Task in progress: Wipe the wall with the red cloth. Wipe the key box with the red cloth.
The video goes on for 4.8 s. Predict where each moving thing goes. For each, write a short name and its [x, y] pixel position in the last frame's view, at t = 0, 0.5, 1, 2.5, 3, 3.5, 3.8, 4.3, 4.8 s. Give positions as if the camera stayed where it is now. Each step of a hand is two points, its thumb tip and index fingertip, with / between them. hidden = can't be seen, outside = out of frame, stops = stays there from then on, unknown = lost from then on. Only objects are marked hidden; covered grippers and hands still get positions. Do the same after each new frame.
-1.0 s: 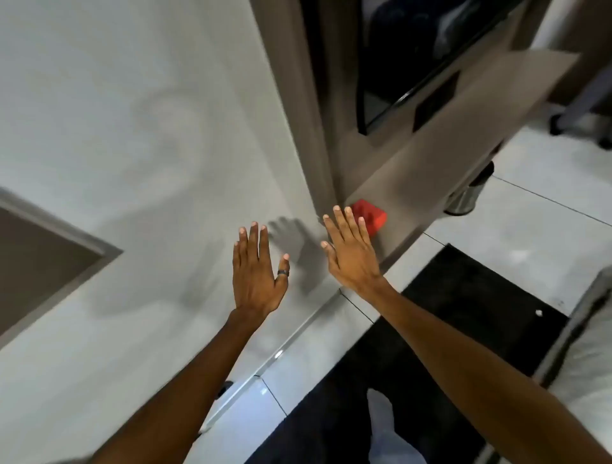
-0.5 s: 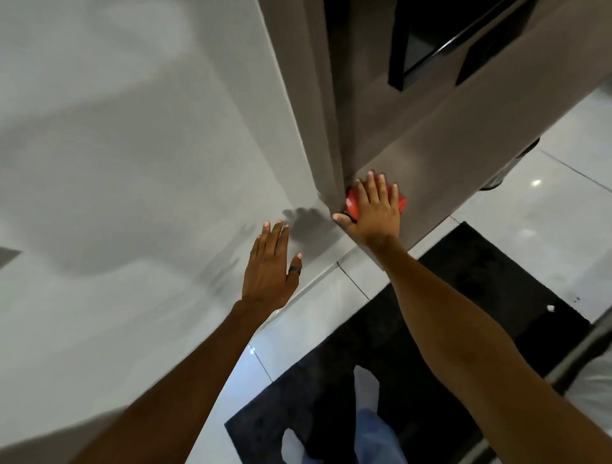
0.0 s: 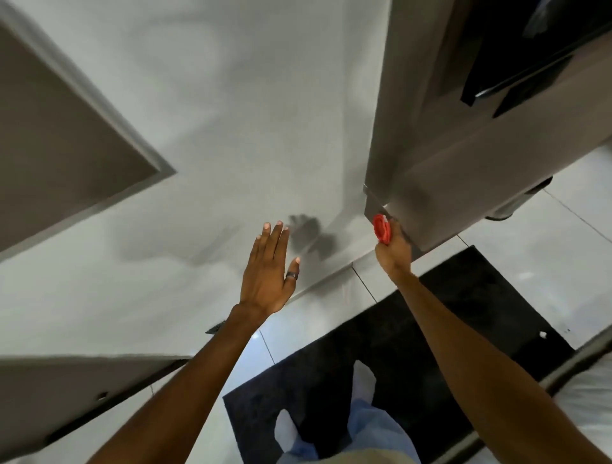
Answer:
red cloth: [382, 229] [21, 217] outside outside outside outside outside outside outside
left hand: [296, 257]/[283, 229] [29, 247]/outside outside outside outside outside outside outside outside
right hand: [381, 246]/[388, 223] [86, 215]/[63, 157] outside outside outside outside outside outside outside

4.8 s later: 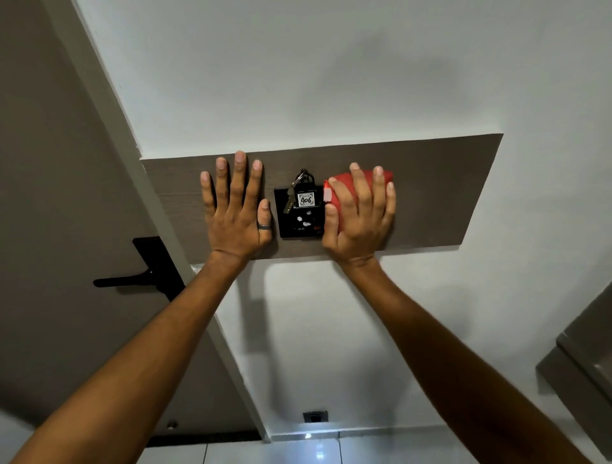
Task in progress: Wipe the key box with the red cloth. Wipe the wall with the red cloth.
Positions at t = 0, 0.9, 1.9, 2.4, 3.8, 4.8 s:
red cloth: [359, 193] [304, 215] [322, 216] [350, 207] [356, 191] [475, 332]
left hand: [261, 196]/[249, 159] [261, 198]/[250, 160] [260, 197]/[248, 161] [261, 199]/[249, 161] [261, 199]/[249, 162] [400, 336]/[386, 305]
right hand: [333, 197]/[338, 171] [284, 228]/[284, 201] [295, 222]/[300, 194] [320, 210]/[324, 185] [332, 201]/[335, 173] [493, 308]/[489, 328]

